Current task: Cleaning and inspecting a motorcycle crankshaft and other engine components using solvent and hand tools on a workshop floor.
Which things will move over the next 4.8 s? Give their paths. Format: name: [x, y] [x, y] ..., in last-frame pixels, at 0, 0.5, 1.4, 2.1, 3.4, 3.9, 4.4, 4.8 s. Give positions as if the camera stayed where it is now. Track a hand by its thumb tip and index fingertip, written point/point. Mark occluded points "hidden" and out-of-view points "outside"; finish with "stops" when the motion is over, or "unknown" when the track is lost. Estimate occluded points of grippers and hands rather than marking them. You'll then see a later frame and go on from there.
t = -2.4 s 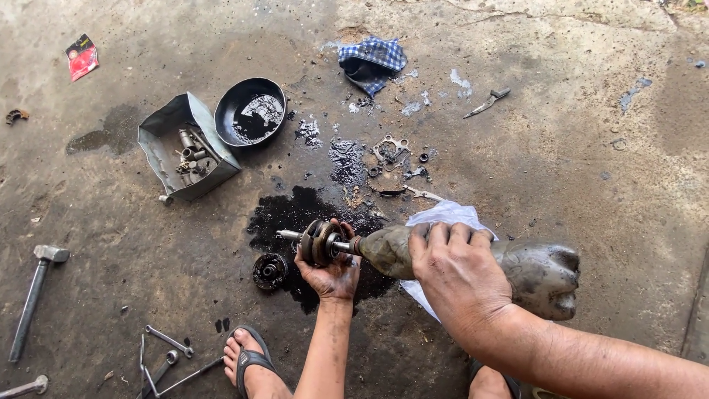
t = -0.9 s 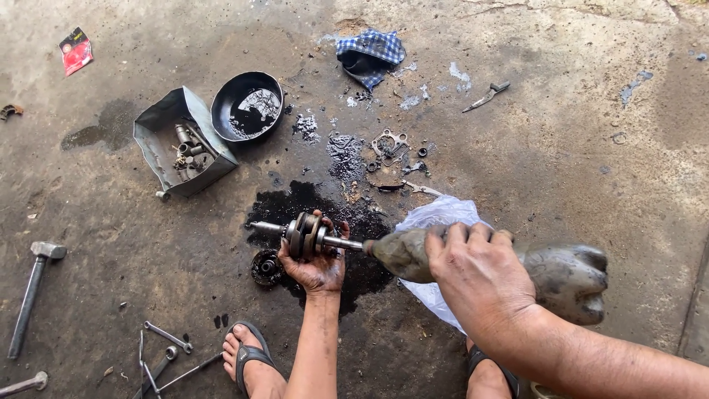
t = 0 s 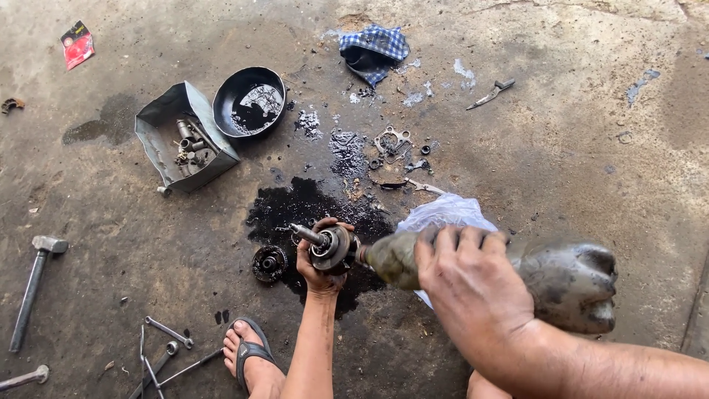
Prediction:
steel crankshaft with bearings: [330, 248] [332, 249] [341, 251] [351, 252] [377, 265] [371, 265] [325, 250] [308, 241]
dirty plastic solvent bottle: [498, 275] [497, 269] [509, 264] [516, 282] [524, 251] [523, 254] [537, 162] [603, 205]
left hand: [308, 239]/[332, 221] [311, 238]/[335, 220] [326, 239]/[339, 219] [338, 243]/[345, 210] [370, 255]/[378, 229] [371, 254]/[377, 234] [312, 243]/[312, 205] [288, 240]/[300, 212]
right hand: [453, 259]/[453, 231] [452, 259]/[456, 242] [469, 248]/[460, 218] [476, 266]/[470, 240] [483, 237]/[480, 216] [485, 238]/[481, 218] [517, 194]/[554, 156] [563, 209]/[644, 193]

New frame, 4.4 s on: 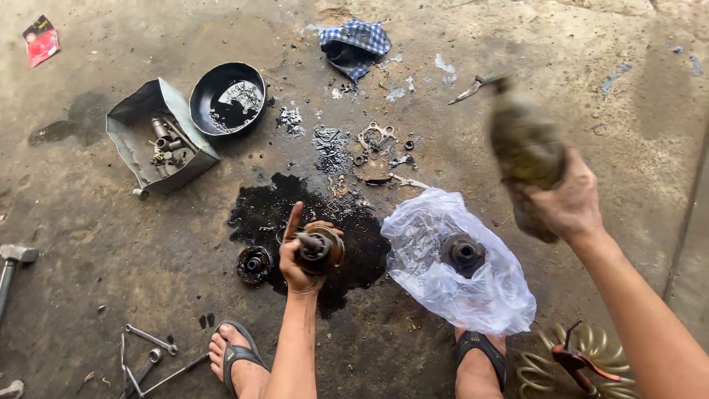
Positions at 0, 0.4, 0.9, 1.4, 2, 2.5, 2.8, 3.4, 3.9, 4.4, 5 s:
steel crankshaft with bearings: [318, 249] [300, 241] [306, 233] [292, 249] [304, 217] [309, 217] [310, 219] [315, 223] [316, 223] [324, 227] [292, 228]
dirty plastic solvent bottle: [527, 155] [593, 196] [597, 213] stops
red air blow gun with coiled hose: [576, 359] [576, 359] [576, 359] [574, 366] [500, 329] [365, 285] [362, 286] [360, 290] [367, 283] [361, 296] [362, 295]
left hand: [304, 242]/[302, 204] [280, 241]/[291, 211] [283, 230]/[299, 204] [266, 251]/[284, 221] [284, 213]/[293, 189] [290, 207]/[304, 187] [290, 209]/[304, 189] [292, 211]/[310, 194] [295, 215]/[315, 190] [303, 224]/[320, 200] [270, 225]/[267, 205]
right hand: [509, 188]/[545, 150] [553, 201]/[632, 184] [608, 262]/[642, 255] [566, 384]/[603, 367] [471, 299]/[462, 263] [363, 305]/[385, 300] [361, 312]/[380, 305] [362, 309]/[383, 304] [368, 303]/[385, 297] [366, 321]/[379, 314] [367, 316]/[383, 308]

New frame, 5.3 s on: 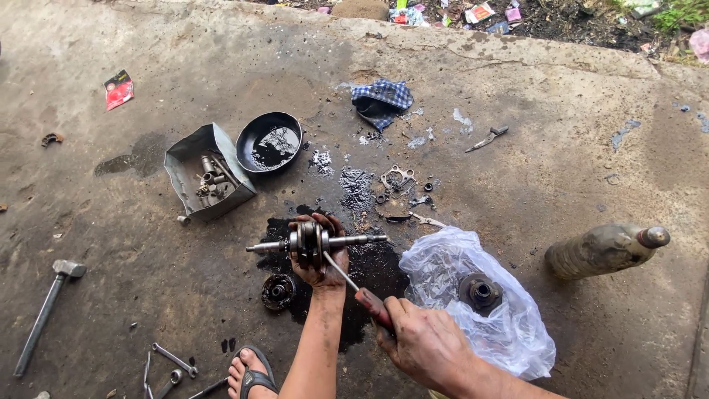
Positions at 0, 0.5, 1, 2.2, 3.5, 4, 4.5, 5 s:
steel crankshaft with bearings: [309, 244] [304, 250] [292, 247] [308, 267] [332, 258] [356, 259] [340, 261] [378, 281]
red air blow gun with coiled hose: [373, 306] [373, 308] [401, 299] [377, 317] [381, 311] [364, 304] [477, 301] [437, 309]
left hand: [296, 241]/[289, 225] [285, 244]/[285, 230] [273, 241]/[277, 224] [288, 250]/[297, 231] [315, 249]/[321, 221] [341, 252]/[336, 219] [324, 254]/[321, 218] [359, 268]/[370, 229]
right hand: [375, 327]/[388, 316] [376, 328]/[393, 321] [401, 321]/[421, 316] [379, 345]/[396, 332] [389, 341]/[399, 328] [369, 329]/[386, 327] [472, 327]/[475, 326] [438, 332]/[447, 334]

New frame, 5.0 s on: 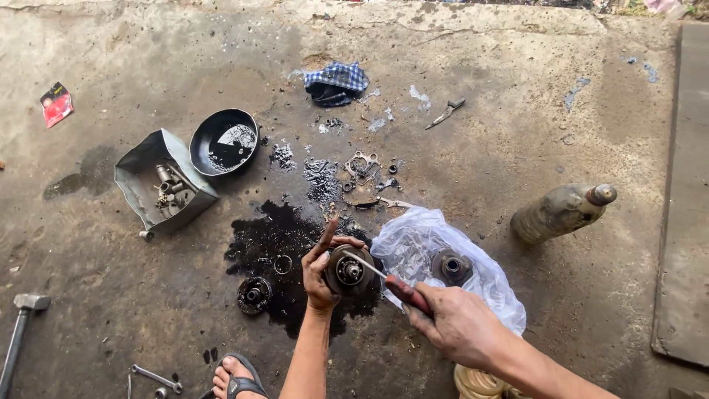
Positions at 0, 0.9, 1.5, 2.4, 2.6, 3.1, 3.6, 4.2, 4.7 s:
steel crankshaft with bearings: [350, 270] [306, 253] [296, 257] [294, 258] [308, 255] [417, 287] [404, 280] [437, 283] [464, 302]
red air blow gun with coiled hose: [407, 294] [384, 312] [384, 309] [433, 299] [518, 262] [564, 313] [582, 363] stops
translucent white plastic bag: [445, 266] [445, 266] [445, 266] [445, 266] [445, 266] [445, 266] [455, 269] [472, 281] [470, 281]
left hand: [329, 260]/[336, 218] [284, 252]/[287, 228] [292, 248]/[290, 230] [282, 255]/[288, 235] [296, 252]/[305, 228] [396, 265]/[422, 262] [386, 261]/[405, 260] [416, 264]/[426, 265] [465, 294]/[459, 282]
right hand: [413, 313]/[422, 314] [394, 329]/[405, 321] [396, 329]/[404, 316] [440, 317]/[452, 313] [512, 281]/[526, 284] [559, 323]/[582, 318] [478, 337]/[474, 307] [496, 345]/[508, 330] [516, 340]/[521, 333]

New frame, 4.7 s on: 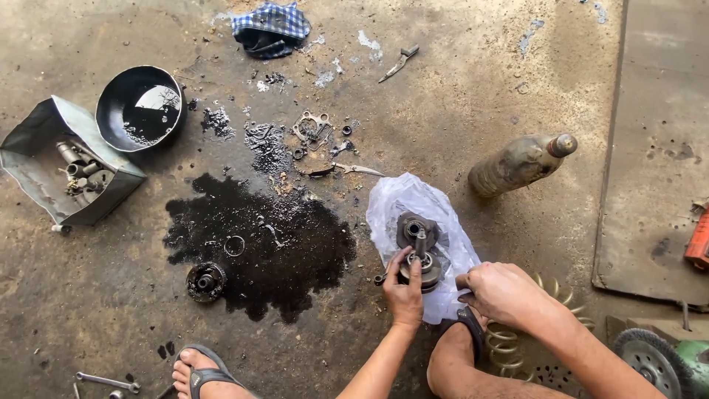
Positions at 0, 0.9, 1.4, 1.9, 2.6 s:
steel crankshaft with bearings: [419, 266] [447, 260] [430, 260] stops
dirty plastic solvent bottle: [517, 165] [517, 165] [517, 165] [507, 167] [398, 235]
translucent white plastic bag: [423, 244] [455, 237] [451, 241] stops
round black clutch gear: [205, 282] [205, 282] [209, 279] [216, 272] [271, 264]
left hand: [419, 262]/[412, 249] [428, 245]/[427, 241] [227, 273]/[187, 273] [195, 276]/[197, 257] [269, 271]/[250, 246]
right hand: [469, 301]/[473, 293] [477, 295]/[464, 274] [551, 214]/[549, 217] [494, 183]/[527, 155] [409, 242]/[381, 193]

